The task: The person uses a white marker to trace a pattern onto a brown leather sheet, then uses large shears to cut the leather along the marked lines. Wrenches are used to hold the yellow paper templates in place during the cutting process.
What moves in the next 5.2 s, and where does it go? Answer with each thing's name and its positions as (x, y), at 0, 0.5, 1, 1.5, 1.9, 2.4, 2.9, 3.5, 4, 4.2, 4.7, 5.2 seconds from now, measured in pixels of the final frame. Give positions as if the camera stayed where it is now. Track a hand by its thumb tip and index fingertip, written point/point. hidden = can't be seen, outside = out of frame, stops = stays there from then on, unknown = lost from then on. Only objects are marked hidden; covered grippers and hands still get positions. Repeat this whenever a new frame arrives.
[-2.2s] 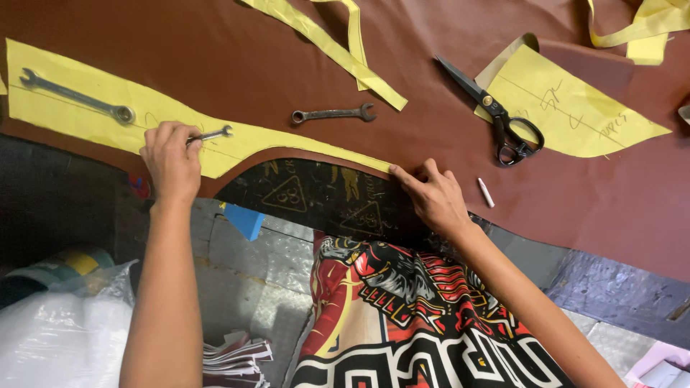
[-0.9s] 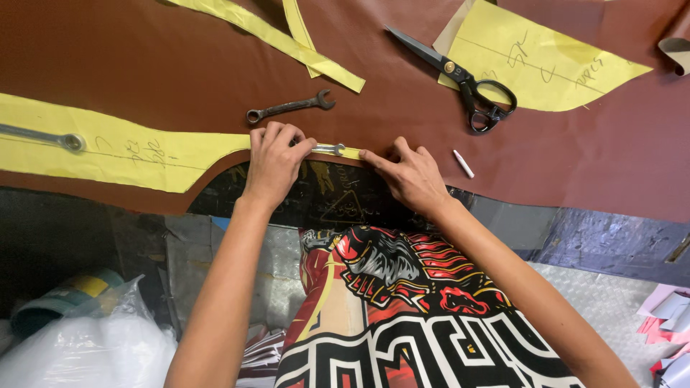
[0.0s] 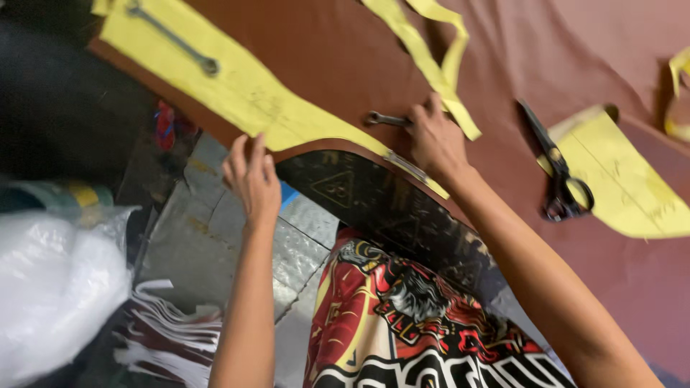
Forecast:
dark combination wrench: (401, 121) (301, 121) stops
large black shears: (557, 170) (557, 170) (557, 170) (559, 160) (560, 171) (499, 246) (490, 241) (489, 239) (489, 239) (486, 238) (478, 228) (471, 223)
left hand: (268, 158)/(264, 137) (262, 160)/(258, 137) (260, 167)/(254, 147) (392, 224)/(394, 214) (429, 221)/(427, 207) (432, 218)/(433, 207) (450, 210)/(450, 209) (449, 204)/(451, 208) (450, 206)/(451, 210) stops
right hand: (411, 129)/(414, 116) (302, 119)/(296, 113) (431, 144)/(425, 122) (560, 210)/(579, 189) (579, 220)/(574, 216) (537, 280)/(519, 271) (526, 274)/(508, 255) (524, 273)/(506, 252) (522, 270)/(504, 246) (525, 270)/(504, 246) (514, 262)/(498, 245) (509, 253)/(494, 238)

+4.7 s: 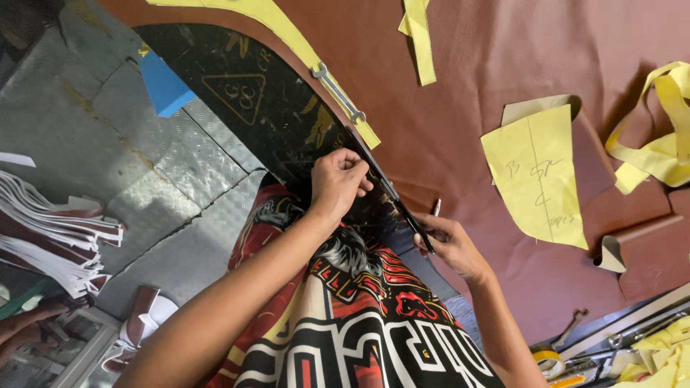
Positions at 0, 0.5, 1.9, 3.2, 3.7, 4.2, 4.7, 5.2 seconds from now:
large black shears: (392, 194) (386, 186) (373, 155) (354, 123) (340, 105) (338, 97) (335, 83) (345, 68)
thin brown leather strip: hidden hidden (342, 132) (338, 124) (332, 117) (327, 113) (325, 108) (322, 104)
left hand: (365, 165)/(366, 169) (364, 166)/(364, 171) (363, 166)/(359, 173) (359, 165)/(354, 169) (356, 168)/(356, 166) (353, 167)/(354, 163) (354, 168)/(351, 170) (352, 169)/(348, 171)
right hand: (413, 239)/(405, 217) (412, 229)/(404, 208) (400, 200)/(390, 181) (387, 170)/(379, 149) (383, 157)/(372, 136) (384, 144)/(374, 128) (390, 124)/(376, 113) (410, 97)/(400, 99)

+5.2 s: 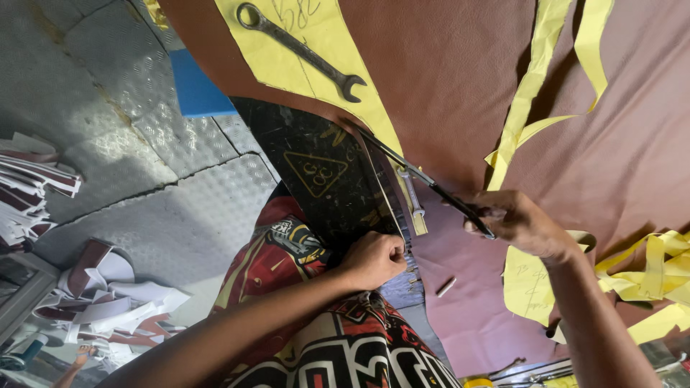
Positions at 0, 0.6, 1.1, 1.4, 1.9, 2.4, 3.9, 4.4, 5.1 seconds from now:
large black shears: (427, 181) (429, 166) (424, 158) (417, 151) (402, 142) (386, 138) (311, 197) (309, 188) (288, 168)
thin brown leather strip: (384, 185) (373, 177) (366, 176) (362, 176) (352, 174) (348, 176) (208, 156) hidden hidden
left hand: (402, 260)/(397, 259) (401, 260)/(394, 261) (398, 260)/(391, 263) (398, 261)/(391, 262) (396, 263)/(389, 264) (393, 267)/(391, 268) (168, 219)/(156, 180) (232, 119)/(224, 113) (240, 121)/(234, 121)
right hand: (478, 226)/(465, 219) (486, 205)/(469, 191) (478, 191)/(465, 181) (466, 186)/(459, 177) (453, 175)/(434, 154) (434, 175)/(414, 150) (325, 254)/(323, 227) (322, 252)/(318, 228) (302, 229)/(301, 204)

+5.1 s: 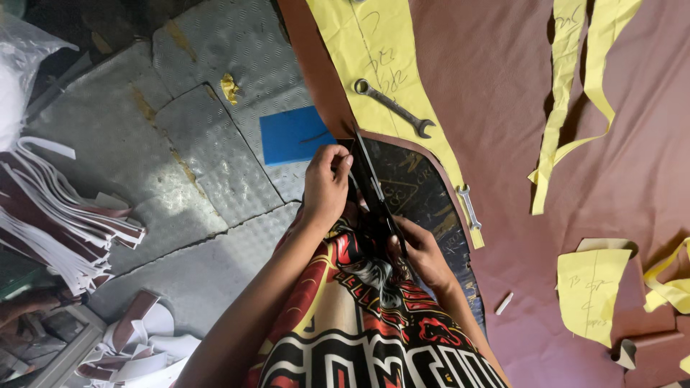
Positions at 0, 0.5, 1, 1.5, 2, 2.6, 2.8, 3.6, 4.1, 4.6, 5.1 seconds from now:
large black shears: (376, 192) (377, 186) (370, 171) (366, 163) (358, 148) (349, 128) (352, 133) (336, 94) (330, 76) (319, 54) (309, 30)
long brown leather strip: hidden hidden (336, 135) (331, 133) (329, 126) (320, 111) (322, 116) (315, 98) (308, 82) (304, 79) (300, 73)
left hand: (350, 156)/(345, 156) (352, 160)/(347, 159) (350, 164)/(344, 162) (346, 169)/(340, 167) (344, 169)/(339, 166) (337, 166)/(332, 161) (339, 169)/(336, 168) (328, 177)/(330, 169) (329, 174)/(329, 166) (330, 171)/(325, 167) (329, 173)/(325, 169)
right hand: (392, 237)/(385, 221) (395, 232)/(387, 217) (390, 221)/(381, 204) (388, 211)/(379, 194) (378, 193)/(370, 177) (370, 178)/(363, 161) (372, 181)/(365, 164) (353, 146)/(345, 130) (349, 130)/(343, 116) (341, 108)/(332, 94) (332, 83)/(322, 72)

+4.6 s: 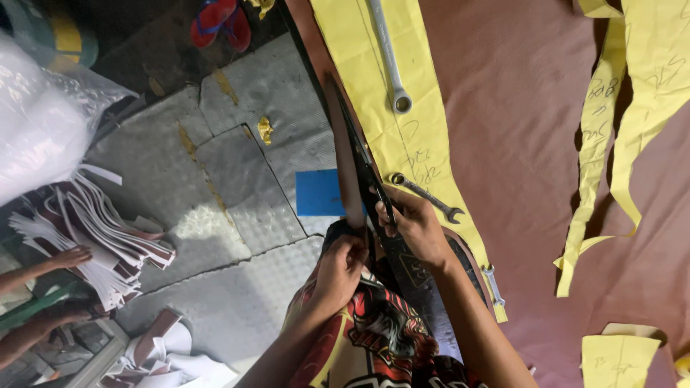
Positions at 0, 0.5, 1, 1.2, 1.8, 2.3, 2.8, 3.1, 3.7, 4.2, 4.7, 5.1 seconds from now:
large black shears: (364, 157) (358, 142) (349, 121) (343, 106) (334, 88) (347, 141) (431, 295) (468, 352) (481, 386) (501, 379) (501, 387) (486, 374)
long brown leather strip: (346, 167) (343, 160) (340, 152) (335, 144) (333, 139) (321, 218) hidden hidden hidden hidden hidden hidden
left hand: (365, 252)/(361, 246) (364, 252)/(360, 248) (361, 254)/(356, 251) (361, 252)/(357, 250) (359, 254)/(356, 250) (288, 246)/(289, 241) (314, 232)/(318, 221) (442, 295)/(457, 287) (481, 345)/(512, 335) (484, 343)/(514, 332) (477, 337)/(511, 330) (476, 338)/(512, 330)
right hand: (381, 207)/(373, 189) (376, 191)/(366, 175) (362, 168)/(357, 157) (356, 153)/(351, 147) (344, 125)/(343, 119) (364, 186)/(357, 194) (446, 350)/(433, 330) outside/(457, 381) outside outside outside outside

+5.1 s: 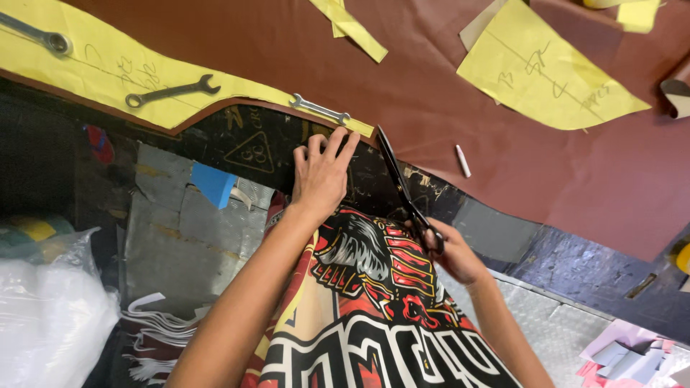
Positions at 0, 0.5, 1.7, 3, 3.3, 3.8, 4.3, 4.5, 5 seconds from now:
large black shears: (406, 194) (385, 204) (366, 191) (438, 150) (431, 146) (412, 138) (396, 130) (389, 125) (367, 117)
left hand: (341, 169)/(355, 133) (331, 169)/(356, 128) (319, 164)/(353, 129) (330, 170)/(347, 128) (328, 171)/(343, 129) (331, 167)/(344, 133) stops
right hand: (427, 232)/(408, 226) (390, 248)/(378, 237) (352, 231)/(349, 220) (476, 178)/(453, 165) (473, 171)/(453, 162) (450, 164)/(437, 157) (434, 155)/(422, 147) (431, 152)/(419, 146) (409, 140)/(395, 136)

